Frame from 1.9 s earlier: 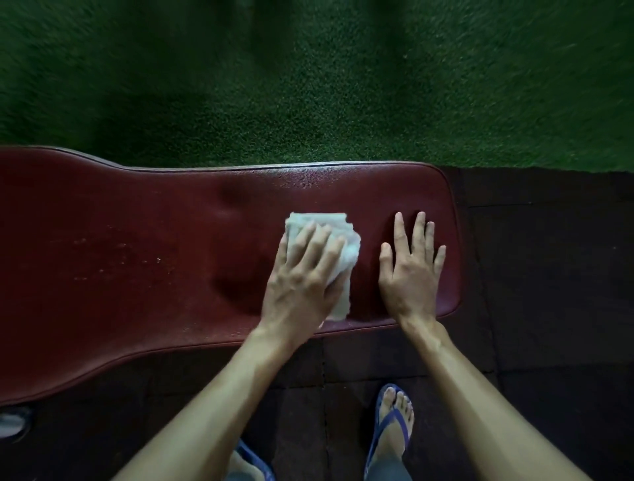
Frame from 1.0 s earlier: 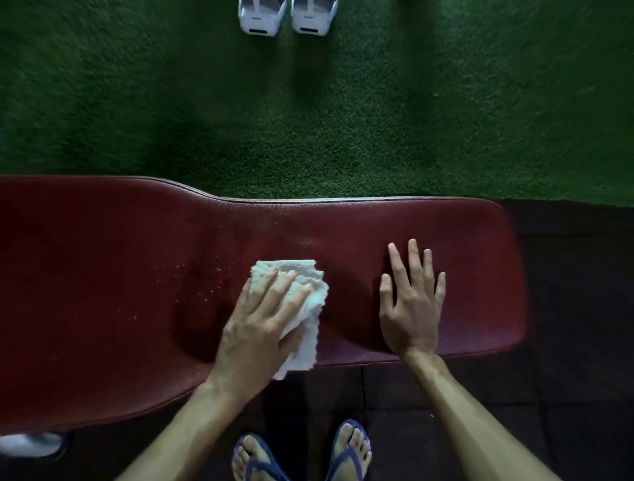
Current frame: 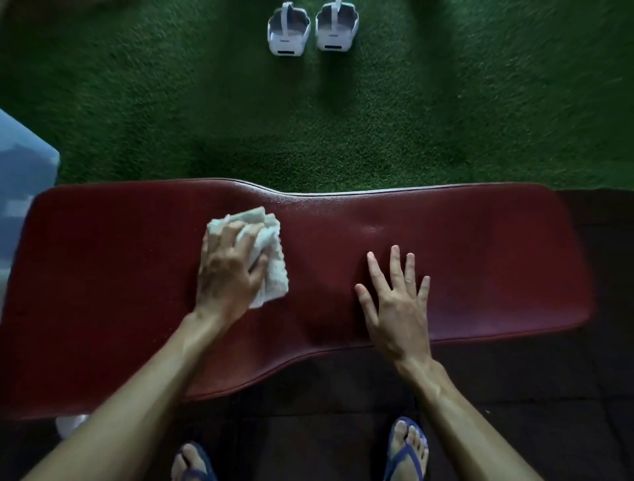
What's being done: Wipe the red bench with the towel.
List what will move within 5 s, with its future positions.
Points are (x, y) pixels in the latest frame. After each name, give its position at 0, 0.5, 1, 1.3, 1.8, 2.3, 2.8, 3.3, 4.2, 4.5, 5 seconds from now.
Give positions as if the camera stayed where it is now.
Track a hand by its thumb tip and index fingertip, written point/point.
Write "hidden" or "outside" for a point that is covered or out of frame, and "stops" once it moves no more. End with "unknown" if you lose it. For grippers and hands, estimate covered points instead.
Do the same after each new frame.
white folded towel: (248, 256) (257, 319) (242, 265) (158, 272) (169, 332) (152, 279) (87, 223) (72, 268) (115, 250) (70, 343) (162, 287)
left hand: (262, 254)/(258, 231) (262, 327)/(270, 294) (255, 269)/(254, 239) (172, 269)/(169, 245) (171, 342)/(188, 309) (163, 282)/(169, 258) (100, 219)/(105, 198) (70, 268)/(88, 248) (119, 257)/(132, 233) (69, 351)/(89, 318) (168, 290)/(176, 264)
right hand: (361, 285)/(373, 254) (348, 283)/(360, 251) (296, 284)/(304, 253) (278, 276)/(285, 245) (247, 252)/(260, 221) (210, 260)/(222, 228) (204, 263)/(223, 228) (200, 264)/(220, 230) (201, 263)/(221, 228) (200, 264)/(220, 231) (232, 275)/(251, 239)

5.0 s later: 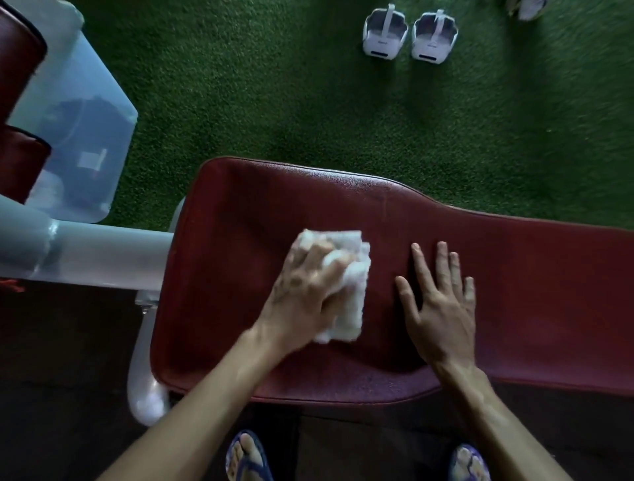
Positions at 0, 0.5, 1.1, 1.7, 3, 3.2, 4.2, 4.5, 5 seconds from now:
white folded towel: (334, 283) (374, 236) (400, 240) (447, 267) (566, 337) (552, 297) outside outside outside
left hand: (344, 288)/(348, 261) (402, 237)/(390, 219) (433, 240)/(417, 218) (474, 259)/(451, 243) (584, 348)/(568, 322) (574, 295)/(549, 274) (581, 296)/(564, 260) stops
right hand: (403, 283)/(420, 248) (461, 321)/(477, 282) (526, 322)/(536, 283) (595, 317)/(603, 277) (618, 316)/(626, 279) outside (628, 331)/outside outside outside

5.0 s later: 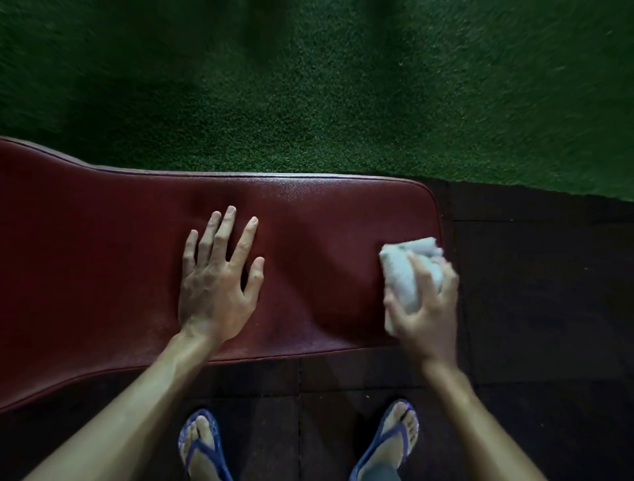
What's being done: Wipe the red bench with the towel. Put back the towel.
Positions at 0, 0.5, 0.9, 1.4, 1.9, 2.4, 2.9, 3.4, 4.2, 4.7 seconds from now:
white folded towel: (413, 282) (339, 285) (355, 285) (358, 272) (380, 335) outside hidden outside outside outside
left hand: (255, 258)/(247, 219) (254, 257)/(246, 219) (254, 257)/(246, 219) (255, 258)/(249, 219) (287, 325)/(282, 295) outside outside outside outside outside
right hand: (386, 290)/(406, 255) (312, 305)/(329, 264) (309, 289)/(340, 249) (324, 275)/(335, 237) (372, 324)/(380, 292) outside unknown

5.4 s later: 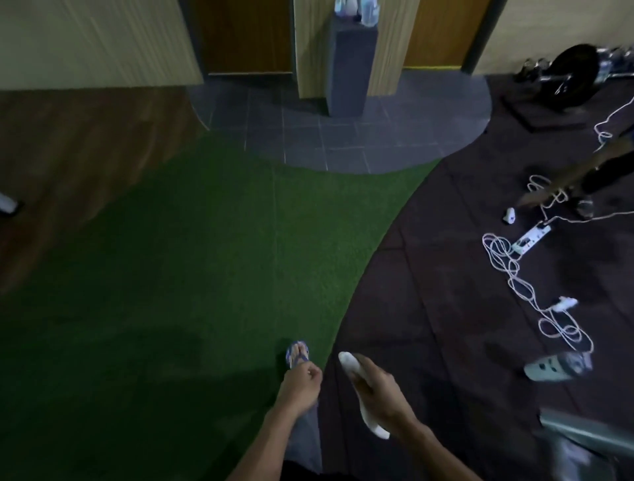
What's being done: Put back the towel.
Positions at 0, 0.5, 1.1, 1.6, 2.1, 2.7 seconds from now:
white folded towel: (361, 392) (342, 184) (350, 83) (348, 28) (351, 7) (351, 25)
left hand: (319, 371)/(322, 381) (315, 179)/(317, 185) (330, 85)/(333, 86) (333, 32)/(334, 32) (336, 13)/(336, 17) (339, 22)/(339, 21)
right hand: (348, 368)/(344, 359) (337, 177)/(334, 172) (347, 79)/(345, 78) (343, 23)/(341, 27) (350, 6)/(346, 9) (349, 29)/(343, 25)

